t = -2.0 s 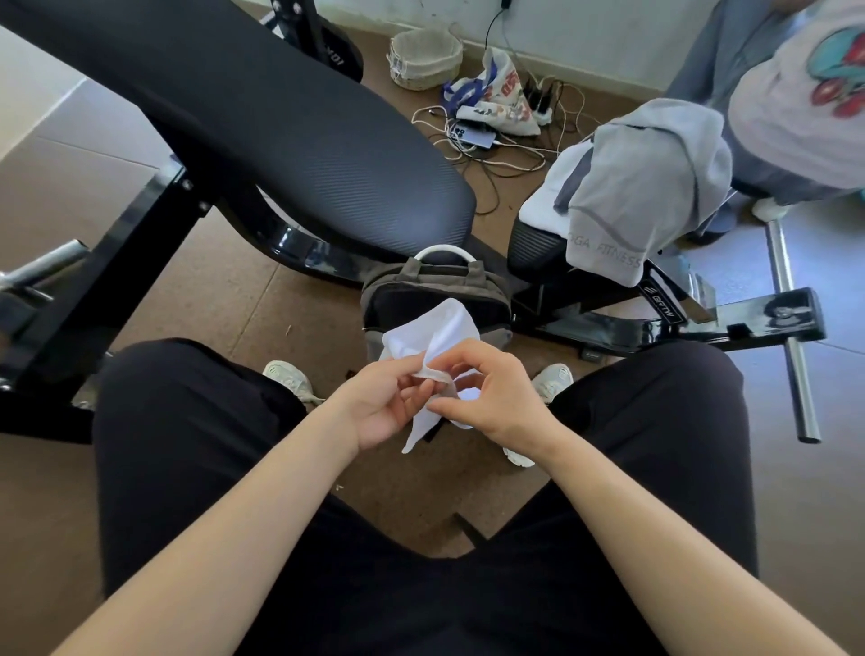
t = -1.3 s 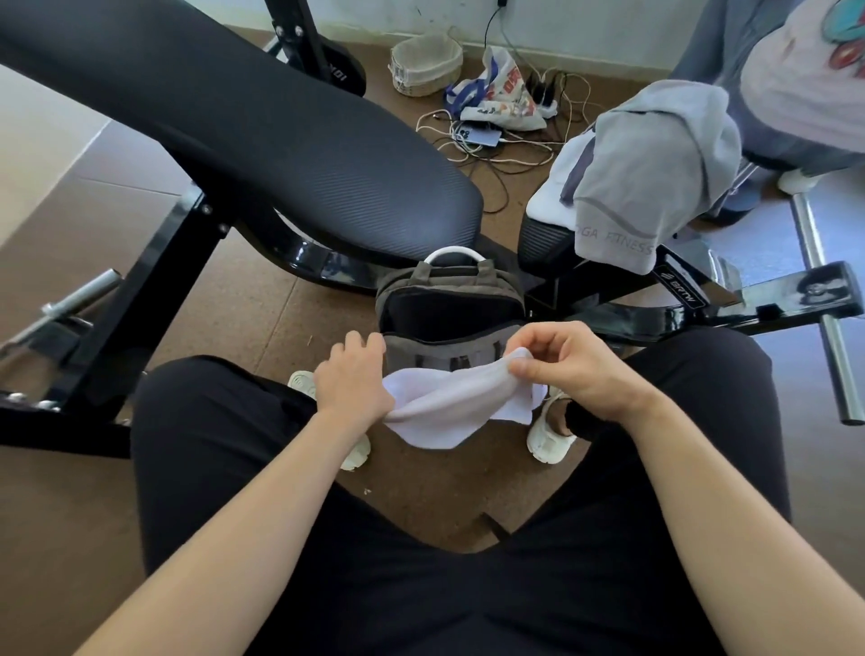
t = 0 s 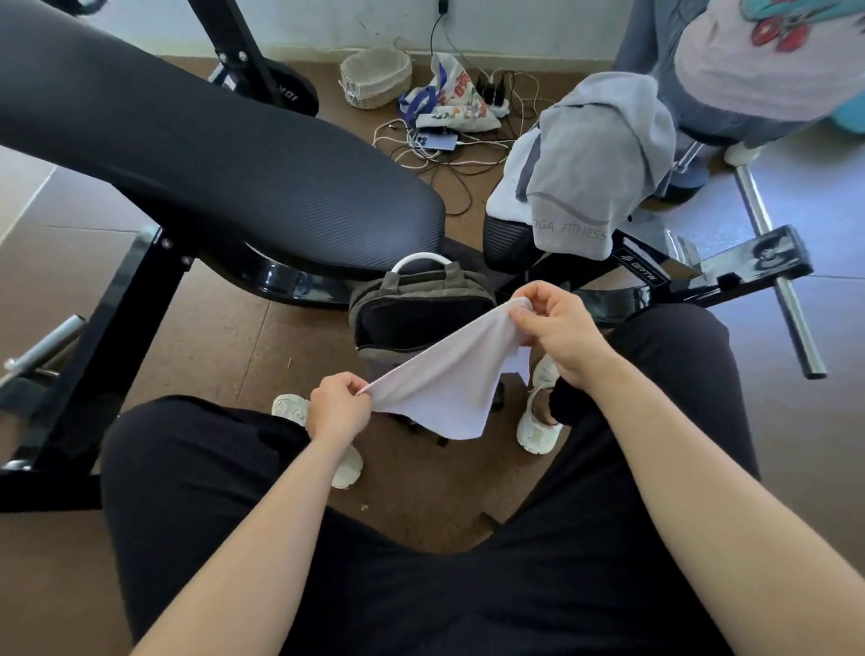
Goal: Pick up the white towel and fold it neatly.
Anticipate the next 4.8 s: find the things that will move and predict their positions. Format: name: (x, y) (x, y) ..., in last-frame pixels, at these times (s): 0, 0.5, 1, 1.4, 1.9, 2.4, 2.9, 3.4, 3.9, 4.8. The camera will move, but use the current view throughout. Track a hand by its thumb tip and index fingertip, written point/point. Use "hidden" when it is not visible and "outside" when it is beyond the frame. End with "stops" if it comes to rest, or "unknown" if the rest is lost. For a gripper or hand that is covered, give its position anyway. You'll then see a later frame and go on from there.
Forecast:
small white towel: (453, 375) (438, 373) (421, 367) (398, 321) (424, 308) (428, 300) (433, 300) (437, 371) (428, 391) (446, 370)
left hand: (356, 398)/(371, 394) (337, 360)/(354, 346) (323, 361)/(348, 336) (334, 215)/(342, 189) (460, 373)/(446, 350) (419, 361)/(416, 361) (303, 281)/(312, 292) (351, 326)/(351, 340) (431, 359)/(424, 364) (428, 392)/(421, 336)
right hand: (512, 309)/(509, 310) (525, 323)/(513, 307) (505, 325)/(514, 336) (506, 301)/(500, 310) (511, 314)/(493, 310) (509, 296)/(500, 276) (551, 254)/(553, 262) (509, 292)/(516, 328) (439, 351)/(431, 354) (475, 324)/(458, 323)

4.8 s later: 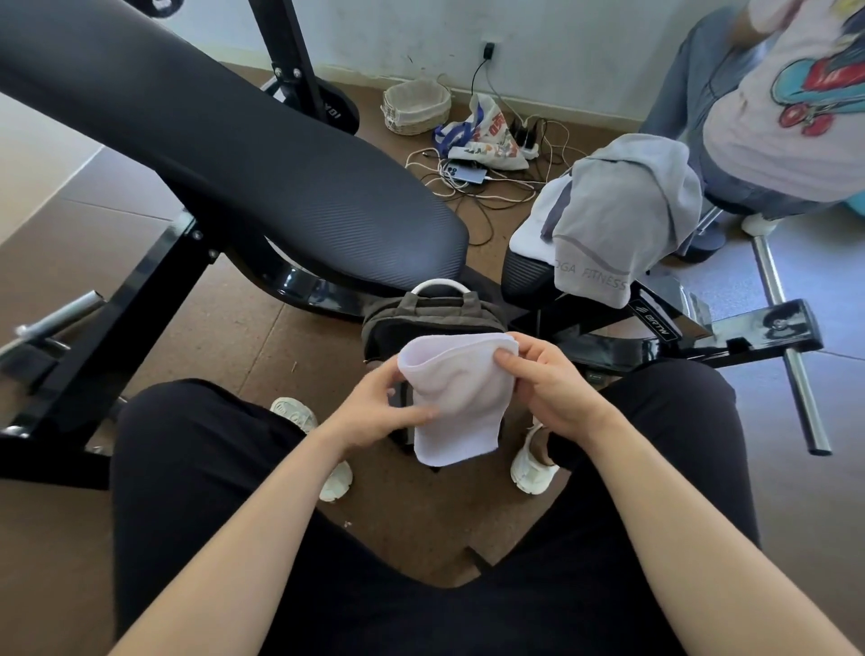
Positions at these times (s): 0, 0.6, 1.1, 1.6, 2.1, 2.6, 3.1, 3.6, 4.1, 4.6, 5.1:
small white towel: (458, 395) (451, 401) (455, 218) (441, 305) (440, 277) (437, 282) (436, 285) (437, 272) (433, 275) (430, 258) (422, 269)
left hand: (438, 414)/(437, 358) (415, 353)/(422, 355) (407, 227)/(412, 215) (413, 350)/(416, 345) (411, 260)/(410, 259) (420, 275)/(424, 260) (402, 317)/(425, 287) (412, 264)/(404, 255) (416, 261)/(394, 268) (418, 264)/(418, 248) (411, 249)/(417, 240)
right hand: (493, 353)/(475, 350) (493, 346)/(483, 354) (511, 217)/(505, 210) (489, 347)/(479, 344) (473, 256)/(471, 247) (451, 285)/(448, 274) (466, 324)/(453, 288) (462, 269)/(468, 267) (454, 266)/(455, 272) (454, 279)/(452, 242) (421, 279)/(426, 279)

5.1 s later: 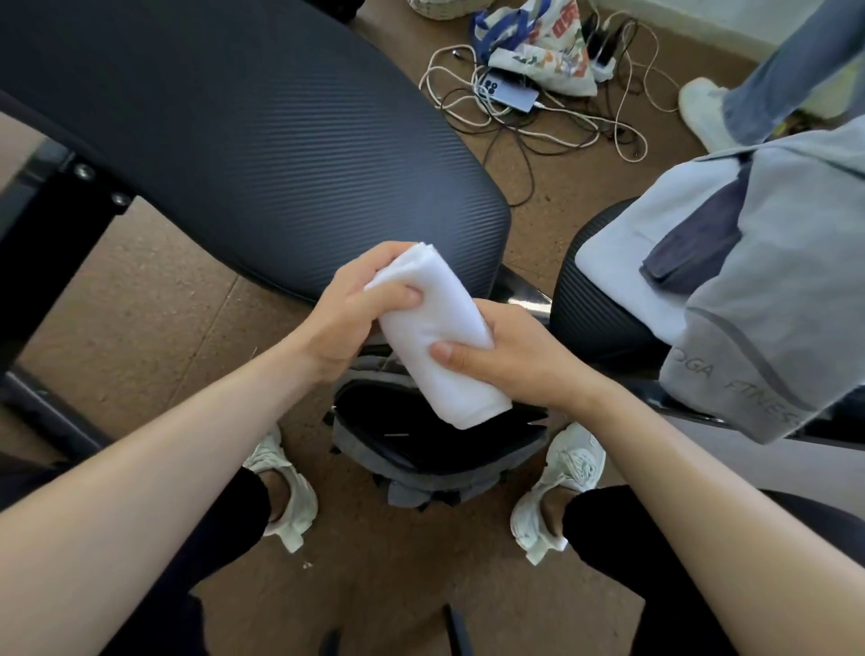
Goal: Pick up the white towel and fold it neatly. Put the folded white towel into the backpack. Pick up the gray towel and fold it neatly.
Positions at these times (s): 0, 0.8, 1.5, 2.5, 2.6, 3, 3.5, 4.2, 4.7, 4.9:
small white towel: (437, 334) (481, 389) (428, 461) (452, 435) (448, 441) (436, 443) (454, 434) stops
gray towel with lettering: (784, 284) (784, 284) (784, 284) (784, 284) (784, 284) (784, 284) (784, 284) (810, 282) (728, 242) (651, 228)
gray backpack: (426, 440) (426, 440) (445, 412) (453, 424) (455, 424) (454, 415) (438, 432) stops
left hand: (420, 299)/(433, 263) (395, 402)/(387, 392) (381, 444)/(384, 356) (383, 472)/(403, 348) (384, 472)/(405, 346) (413, 426)/(410, 382) (522, 432)/(534, 432) (780, 318)/(756, 322) (803, 238)/(810, 214) (742, 196)/(738, 202)
right hand: (431, 351)/(439, 337) (530, 418)/(483, 417) (467, 481)/(451, 493) (474, 485)/(467, 455) (471, 482)/(468, 463) (453, 457)/(445, 434) (703, 420)/(714, 439) (829, 413)/outside outside (820, 342)/outside

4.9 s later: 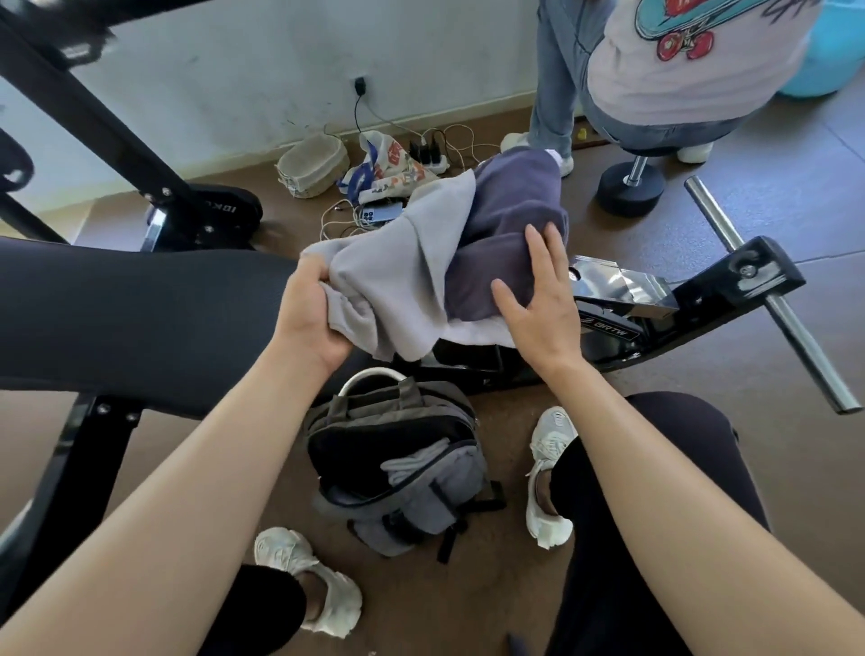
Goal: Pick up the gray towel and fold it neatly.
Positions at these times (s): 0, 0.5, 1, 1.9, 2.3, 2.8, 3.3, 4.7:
gray towel with lettering: (395, 271) (315, 389) (312, 436) (269, 338) (258, 393) (334, 459) (260, 473) (397, 516)
left hand: (355, 252)/(380, 248) (277, 352)/(268, 367) (277, 410)/(316, 428) (171, 419)/(125, 341) (96, 359)/(104, 411) (203, 442)/(227, 366) (160, 402)/(176, 431) (319, 526)/(333, 550)
right hand: (498, 281)/(532, 225) (512, 288)/(544, 238) (393, 455)/(357, 383) (311, 263)/(321, 310) (275, 339)/(339, 348) (246, 394)/(327, 402) (378, 508)/(401, 493) (421, 446)/(423, 475)

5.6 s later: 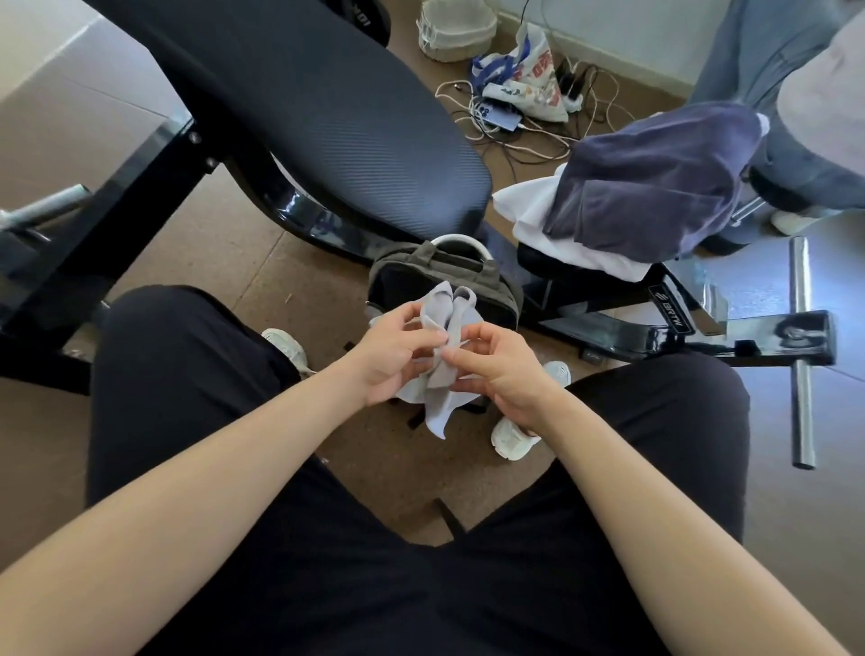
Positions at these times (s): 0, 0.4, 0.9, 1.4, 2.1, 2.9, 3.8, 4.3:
gray towel with lettering: (443, 354) (441, 343) (435, 347) (428, 349) (439, 340) (441, 303) (444, 219) (460, 164)
left hand: (446, 338)/(449, 320) (426, 311)/(426, 304) (426, 317)/(428, 307) (409, 333)/(407, 329) (318, 268)/(334, 266) (327, 239)/(368, 234) (298, 120)/(325, 106) (307, 120)/(338, 107)
right hand: (443, 355)/(449, 345) (475, 334)/(482, 332) (438, 368)/(433, 322) (445, 360)/(439, 349) (541, 321)/(534, 317) (567, 255)/(570, 254) (588, 167)/(590, 158) (596, 167)/(599, 156)

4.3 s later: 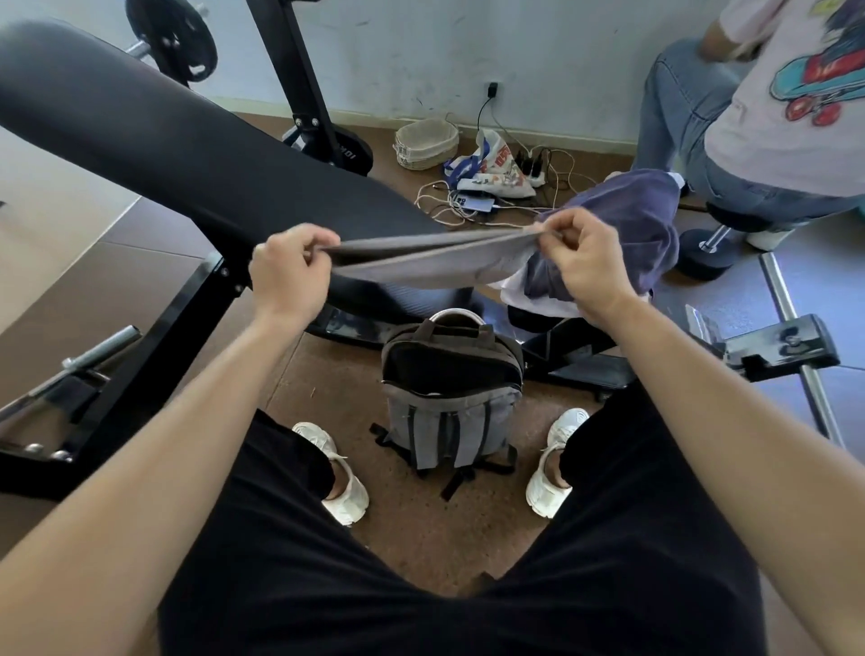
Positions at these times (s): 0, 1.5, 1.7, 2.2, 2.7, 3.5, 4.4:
gray towel with lettering: (432, 260) (441, 338) (442, 345) (439, 346) (437, 328) (448, 301) (448, 293)
left hand: (314, 252)/(335, 238) (364, 319)/(372, 326) (377, 337)/(369, 348) (386, 342)/(385, 359) (383, 313)/(385, 318) (430, 296)/(447, 291) (432, 285)/(440, 296)
right hand: (540, 242)/(539, 234) (500, 287)/(498, 283) (492, 312)/(497, 303) (493, 329)/(499, 344) (486, 309)/(482, 305) (447, 287)/(446, 282) (474, 280)/(460, 281)

